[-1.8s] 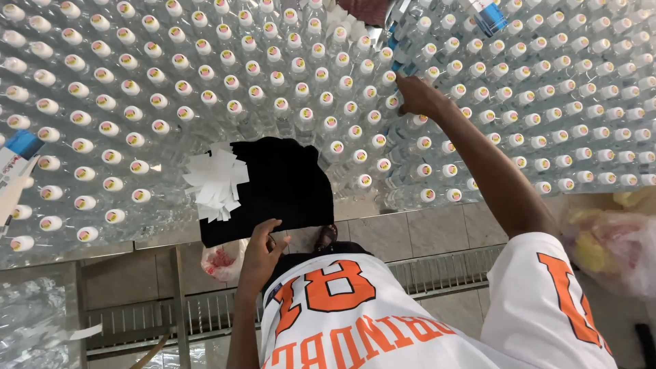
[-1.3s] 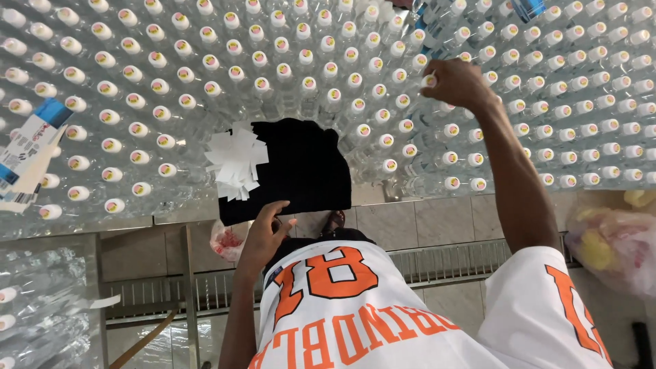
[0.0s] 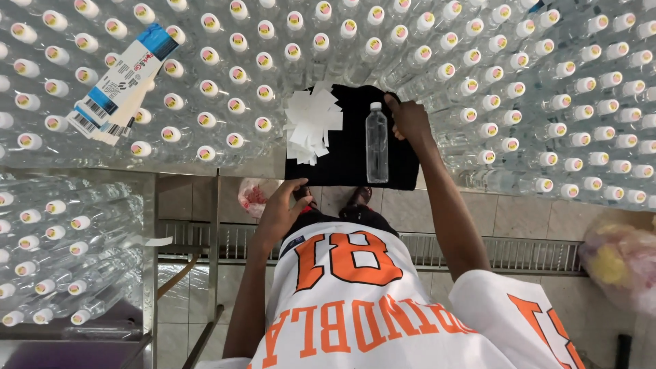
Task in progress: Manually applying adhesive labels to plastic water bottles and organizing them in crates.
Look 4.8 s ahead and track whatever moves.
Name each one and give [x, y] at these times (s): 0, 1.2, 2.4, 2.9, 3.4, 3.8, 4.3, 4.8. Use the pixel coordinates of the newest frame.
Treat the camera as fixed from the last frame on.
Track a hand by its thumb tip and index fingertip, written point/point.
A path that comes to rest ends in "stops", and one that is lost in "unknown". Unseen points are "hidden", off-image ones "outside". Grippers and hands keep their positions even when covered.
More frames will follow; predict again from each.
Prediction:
clear water bottle with white cap: [377, 144] [380, 142] [356, 142] [390, 135] stops
blue and white adhesive label: [125, 74] [125, 74] [125, 80] [356, 134] [397, 157] [398, 145] [412, 165] [396, 173]
left hand: [310, 196]/[306, 180] [321, 181]/[318, 165] [138, 82]/[137, 73] [346, 134]/[345, 127] [390, 130]/[391, 126] [397, 136]/[400, 129] [408, 145]/[409, 139] [410, 155]/[398, 125]
right hand: [385, 95]/[392, 123] [391, 131]/[395, 130] [350, 143]/[366, 128] [410, 119]/[399, 107] [410, 133]/[410, 120] [406, 142]/[409, 128] [429, 140]/[428, 137] [425, 142]/[427, 134]

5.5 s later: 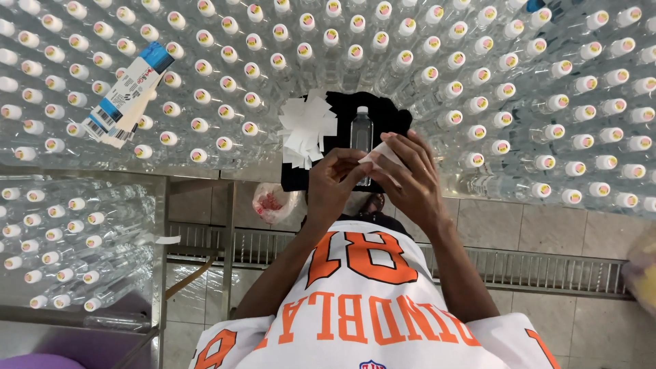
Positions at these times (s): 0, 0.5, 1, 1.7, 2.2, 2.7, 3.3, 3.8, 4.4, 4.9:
blue and white adhesive label: [383, 156] [372, 166] [382, 168] [371, 156] [367, 166] [372, 147] [375, 157] [426, 157] [389, 168] [342, 163]
white label backing strip: hidden hidden hidden hidden hidden hidden hidden [318, 139] [307, 126] hidden
left hand: [369, 165]/[364, 155] [367, 163]/[368, 159] [374, 170]/[375, 168] [354, 151]/[352, 147] [362, 151]/[366, 147] [373, 165]/[365, 138] [356, 155]/[365, 145] [270, 127]/[279, 124] [328, 152]/[341, 155] [332, 157]/[327, 169]
right hand: [367, 170]/[370, 154] [371, 171]/[368, 150] [388, 162]/[385, 154] [419, 156]/[412, 155] [377, 159]/[377, 156] [386, 143]/[378, 145] [368, 158]/[364, 156] [483, 168]/[476, 168] [400, 171]/[394, 166] [380, 190]/[380, 167]

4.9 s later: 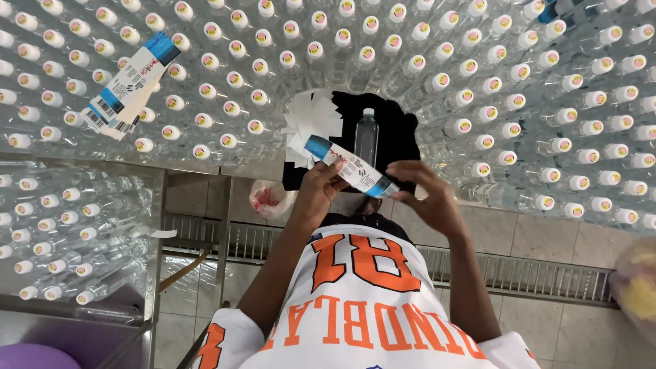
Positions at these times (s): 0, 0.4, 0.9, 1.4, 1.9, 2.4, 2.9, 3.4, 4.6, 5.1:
clear water bottle with white cap: [365, 147] [365, 147] [365, 147] [365, 147] [365, 147] [365, 147] [375, 149] [377, 158] [500, 212] [613, 242]
blue and white adhesive label: [351, 167] [363, 165] [365, 171] [364, 172] [363, 173] [361, 174] [368, 167] [385, 176] hidden [476, 191]
left hand: [341, 161]/[335, 172] [359, 161]/[353, 161] [354, 171]/[349, 172] [354, 172]/[348, 172] [351, 172]/[346, 175] [354, 170]/[347, 173] [359, 168]/[353, 169] [369, 133]/[349, 124] [466, 219]/[463, 166] [468, 223]/[481, 193]
right hand: [388, 197]/[389, 173] [381, 188]/[373, 178] [378, 170]/[381, 173] [378, 171]/[380, 172] [378, 170]/[379, 173] [371, 168]/[373, 172] [366, 173]/[393, 165] [380, 192]/[423, 151] [430, 219]/[461, 181] [516, 213]/[593, 210]

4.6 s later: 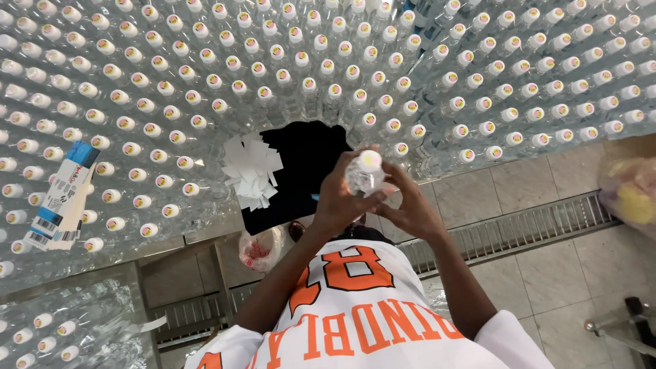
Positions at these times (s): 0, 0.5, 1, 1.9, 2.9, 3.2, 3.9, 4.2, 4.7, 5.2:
clear water bottle with white cap: [364, 176] [440, 164] [418, 190] [448, 8] hidden hidden hidden hidden hidden hidden
clear water bottle with white cap: hidden hidden hidden hidden [407, 62] [436, 8] [318, 169] [295, 174] [285, 178] [311, 170]
left hand: [388, 195]/[366, 152] [395, 197]/[389, 167] [400, 207]/[390, 173] [351, 224]/[333, 201] [319, 236]/[304, 215] [302, 242]/[291, 220] [238, 214]/[235, 204] [179, 230]/[177, 219] [90, 194]/[70, 182] [44, 192]/[43, 185]
right hand: [370, 208]/[379, 165] [424, 172]/[483, 145] [424, 216]/[455, 150] [438, 7]/outside [409, 43]/[415, 32] outside [297, 132]/[320, 138] [296, 148]/[310, 152] [280, 169]/[289, 159] [315, 157]/[325, 148]

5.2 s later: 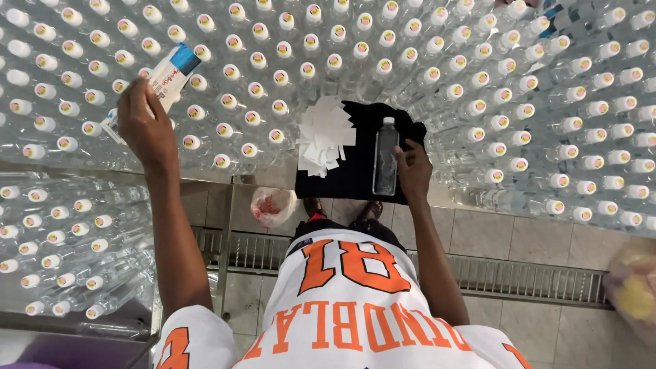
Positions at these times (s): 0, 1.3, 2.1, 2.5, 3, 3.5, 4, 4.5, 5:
clear water bottle with white cap: [385, 158] [353, 155] [373, 156] [388, 155] [399, 152] stops
blue and white adhesive label: [162, 84] [333, 172] [351, 166] [369, 162] [403, 188] [415, 174] [424, 187] [427, 185] [422, 176]
left hand: [146, 86]/[146, 78] [324, 173]/[324, 173] [343, 168]/[343, 167] [361, 168]/[364, 166] [394, 159]/[391, 148] [413, 159]/[413, 154] [422, 168]/[422, 164] [424, 167]/[427, 165] [404, 154]/[408, 149]
right hand: [397, 148]/[406, 141] [355, 152]/[372, 140] [363, 152]/[386, 143] [399, 145]/[406, 134] [400, 169]/[407, 147] [413, 168]/[419, 154] [434, 163]/[428, 160] [441, 162]/[432, 166] [448, 178]/[442, 181]

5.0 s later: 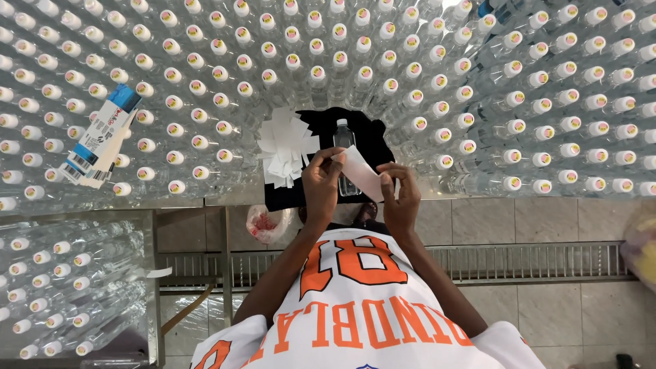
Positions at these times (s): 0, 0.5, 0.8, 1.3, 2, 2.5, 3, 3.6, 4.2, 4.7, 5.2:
blue and white adhesive label: [363, 173] [361, 185] [363, 167] [369, 176] [434, 173] [363, 167] [337, 162] [350, 177] [347, 180] stops
white label backing strip: hidden hidden hidden hidden [271, 113] [273, 132] hidden hidden hidden hidden hidden
left hand: [340, 155]/[344, 149] [360, 166]/[351, 144] [350, 175]/[358, 168] [350, 184]/[358, 172] [253, 147]/[255, 136] [358, 205]/[346, 173] [328, 176]/[323, 161] [338, 178]/[338, 180] [335, 183]/[309, 179] [334, 188]/[310, 183] [342, 182]/[320, 181]
right hand: [386, 172]/[383, 175] [378, 172]/[376, 172] [380, 168]/[381, 167] [360, 184]/[359, 183] [458, 180]/[453, 175] [383, 171]/[378, 162] [395, 170]/[386, 165] [362, 177]/[366, 182] [354, 172]/[372, 172] [353, 174]/[367, 175] [346, 173]/[374, 171]

